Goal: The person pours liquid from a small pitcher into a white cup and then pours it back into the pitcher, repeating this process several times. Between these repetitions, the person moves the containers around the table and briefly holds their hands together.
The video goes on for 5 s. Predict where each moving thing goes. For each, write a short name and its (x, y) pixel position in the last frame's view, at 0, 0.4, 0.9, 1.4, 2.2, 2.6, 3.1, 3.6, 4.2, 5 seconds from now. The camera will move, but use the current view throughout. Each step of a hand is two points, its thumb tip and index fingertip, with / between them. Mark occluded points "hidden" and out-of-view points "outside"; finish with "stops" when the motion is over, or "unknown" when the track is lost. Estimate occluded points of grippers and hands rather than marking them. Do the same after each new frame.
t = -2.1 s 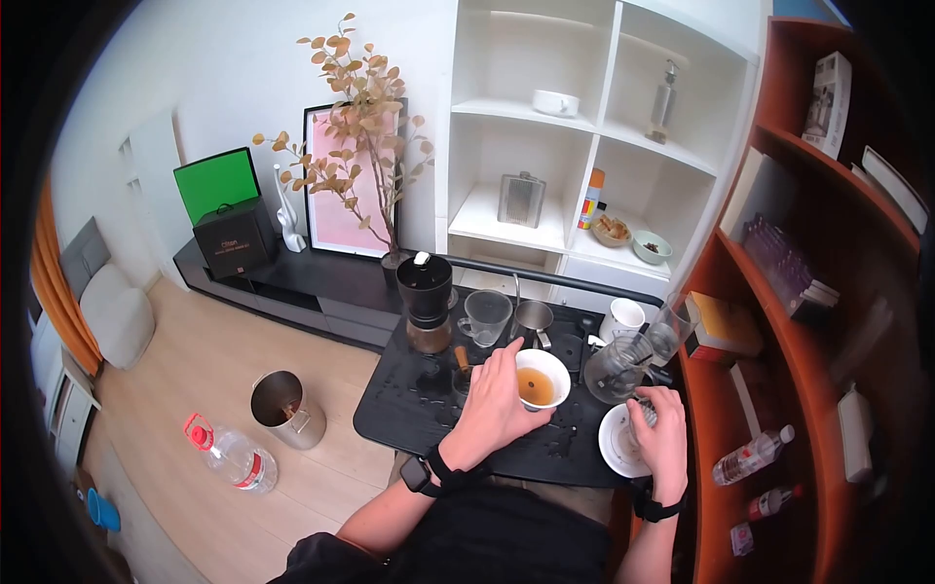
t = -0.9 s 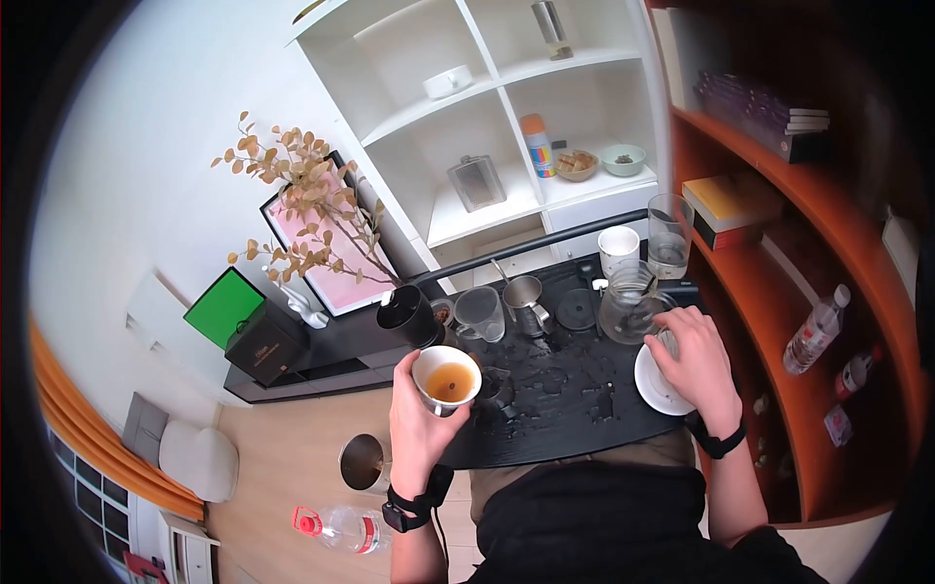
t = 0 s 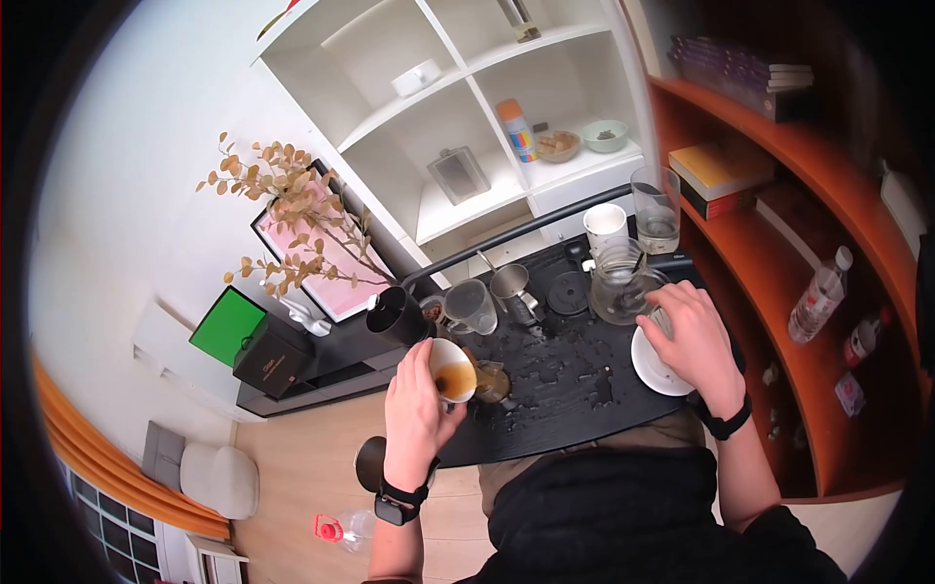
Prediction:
white ceramic cup: (451, 372) (465, 370) (465, 365) (479, 349) (537, 347) stops
small glass pitcher with wooden handle: (491, 383) (491, 383) (491, 383) (491, 383) (491, 383) (489, 382) (487, 382) (489, 380) (482, 365) (504, 350)
left hand: (456, 403)/(427, 337) (451, 405)/(456, 330) (457, 404)/(450, 330) (501, 379)/(444, 310) (560, 372)/(505, 318) (549, 393)/(483, 326) (507, 400)/(460, 370) (503, 390)/(467, 376) (494, 373)/(453, 351) (509, 368)/(474, 342)
right hand: (643, 320)/(652, 302) (643, 321)/(652, 301) (643, 321)/(652, 300) (638, 324)/(649, 304) (619, 355)/(632, 348) stops

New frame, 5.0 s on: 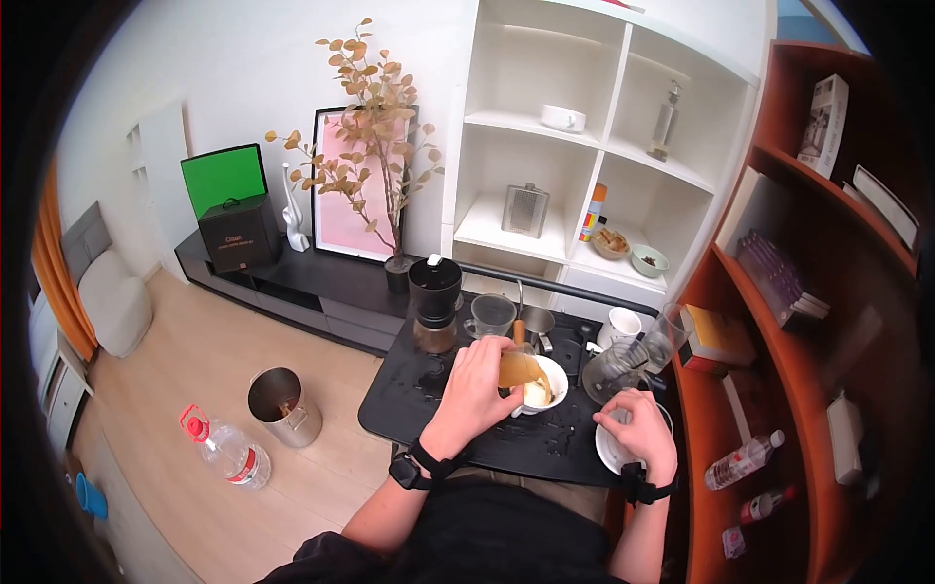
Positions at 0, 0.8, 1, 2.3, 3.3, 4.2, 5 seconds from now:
white ceramic cup: (544, 385) (544, 385) (544, 385) (544, 385) (544, 385) (543, 382) (495, 350)
small glass pitcher with wooden handle: (517, 368) (535, 364) (537, 364) (488, 378) (484, 389) stops
left hand: (517, 384)/(509, 347) (519, 384)/(549, 357) (520, 384)/(550, 357) (490, 396)/(482, 357) (489, 412)/(471, 374) (547, 414)/(522, 342) (510, 380)/(469, 307)

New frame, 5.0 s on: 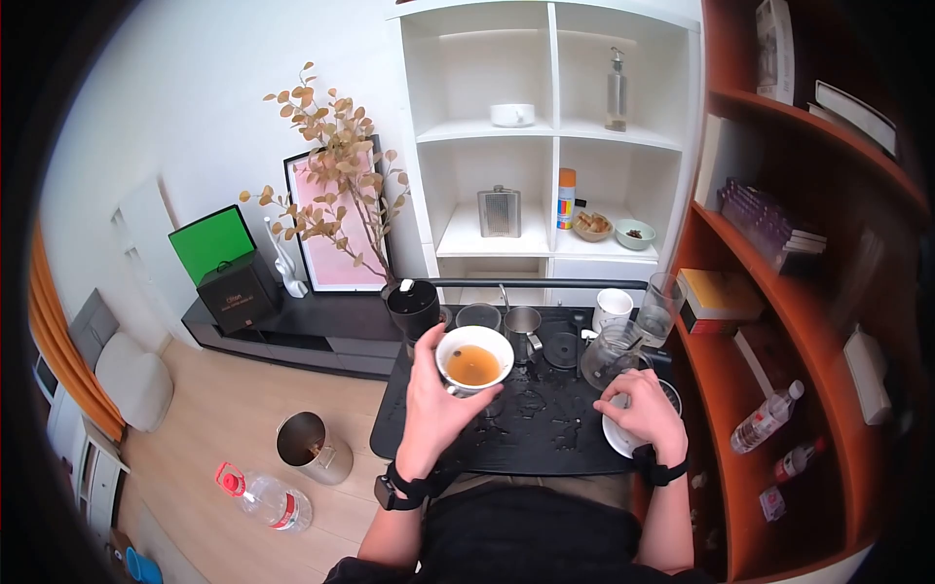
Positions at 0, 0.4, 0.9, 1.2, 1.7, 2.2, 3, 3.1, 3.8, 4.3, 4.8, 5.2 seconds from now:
white ceramic cup: (473, 361) (448, 369) (450, 377) (452, 379) (458, 378) (474, 377) (481, 370) (481, 362) (522, 365) (545, 381) stops
left hand: (496, 386)/(441, 325) (469, 394)/(417, 336) (469, 401)/(425, 345) (471, 404)/(432, 347) (472, 403)/(446, 345) (475, 403)/(483, 344) (479, 398)/(491, 331) (484, 393)/(481, 322) (531, 392)/(504, 324) (552, 407)/(534, 348) (528, 418)/(504, 347) (484, 414)/(467, 375)

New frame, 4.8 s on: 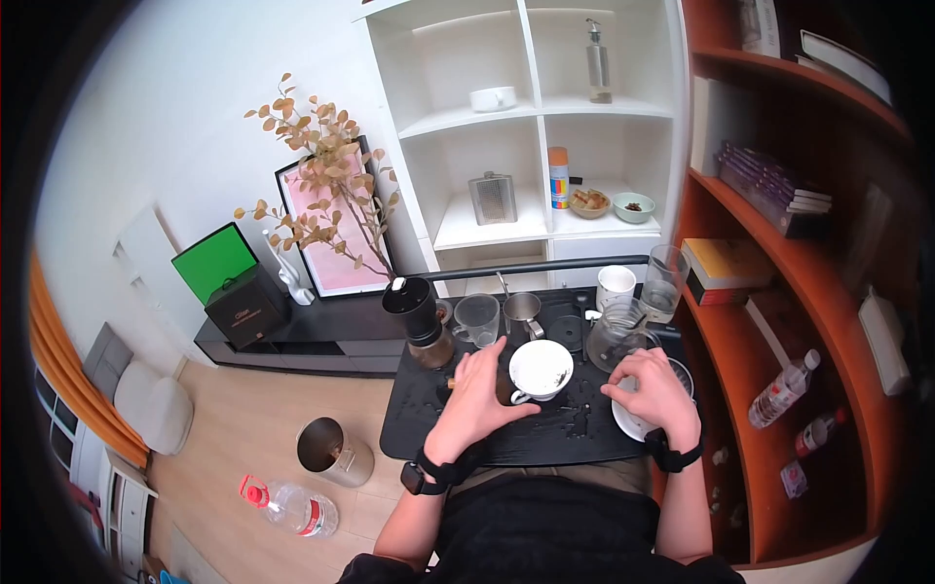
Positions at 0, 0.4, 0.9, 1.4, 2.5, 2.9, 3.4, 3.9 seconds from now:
small glass pitcher with wooden handle: (492, 388) (492, 388) (488, 388) (486, 389) (498, 348) (510, 341) (516, 340) (518, 343)
left hand: (533, 408)/(503, 337) (489, 407)/(469, 368) (469, 391)/(470, 381) (464, 391)/(465, 385) (469, 358)/(468, 349) (477, 351)/(476, 342) (483, 351)/(483, 341) (487, 351)/(489, 341)

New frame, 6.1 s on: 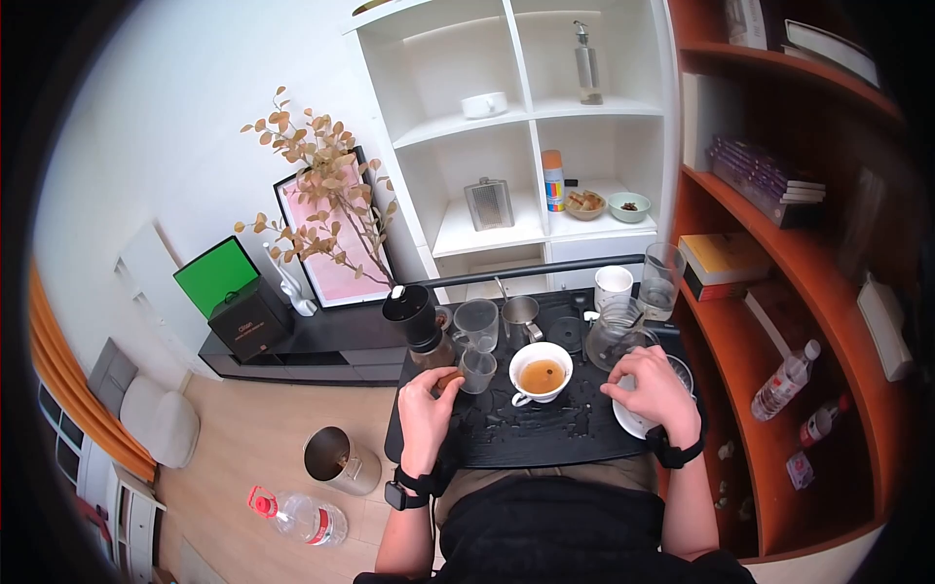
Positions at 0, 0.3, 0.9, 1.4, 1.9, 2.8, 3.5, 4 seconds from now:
white ceramic cup: (541, 374) (541, 374) (541, 374) (541, 374) (541, 371) (548, 371) (446, 355) (452, 369)
small glass pitcher with wooden handle: (476, 371) (481, 379) (486, 384) (490, 385) hidden hidden (500, 386) (500, 386)
left hand: (459, 379)/(453, 368) (466, 386)/(459, 376) (475, 404)/(464, 397) (480, 405)/(469, 384) (553, 397)/(517, 343) (560, 398)/(527, 336) (469, 378)/(420, 318) (465, 390)/(432, 331)

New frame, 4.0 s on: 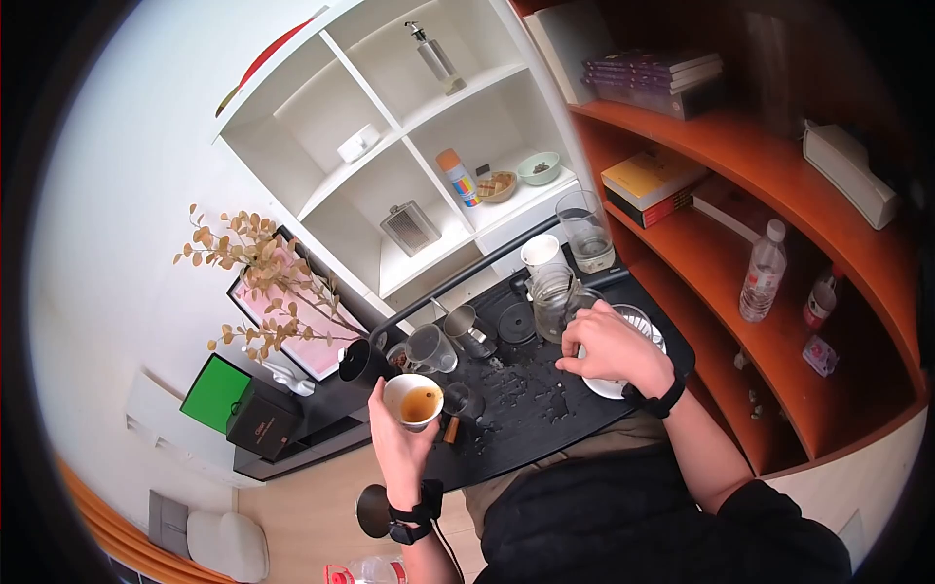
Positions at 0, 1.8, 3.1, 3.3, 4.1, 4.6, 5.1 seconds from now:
white ceramic cup: (413, 403) (424, 385) (492, 371) stops
small glass pitcher with wooden handle: (462, 401) (462, 401) hidden hidden (458, 402) (456, 401) (436, 385)
left hand: (434, 417)/(380, 378) (439, 413)/(395, 361) (513, 387)/(466, 350) (511, 391)/(462, 354) (467, 432)/(438, 415) (452, 416)/(450, 420) (429, 405)/(431, 408)

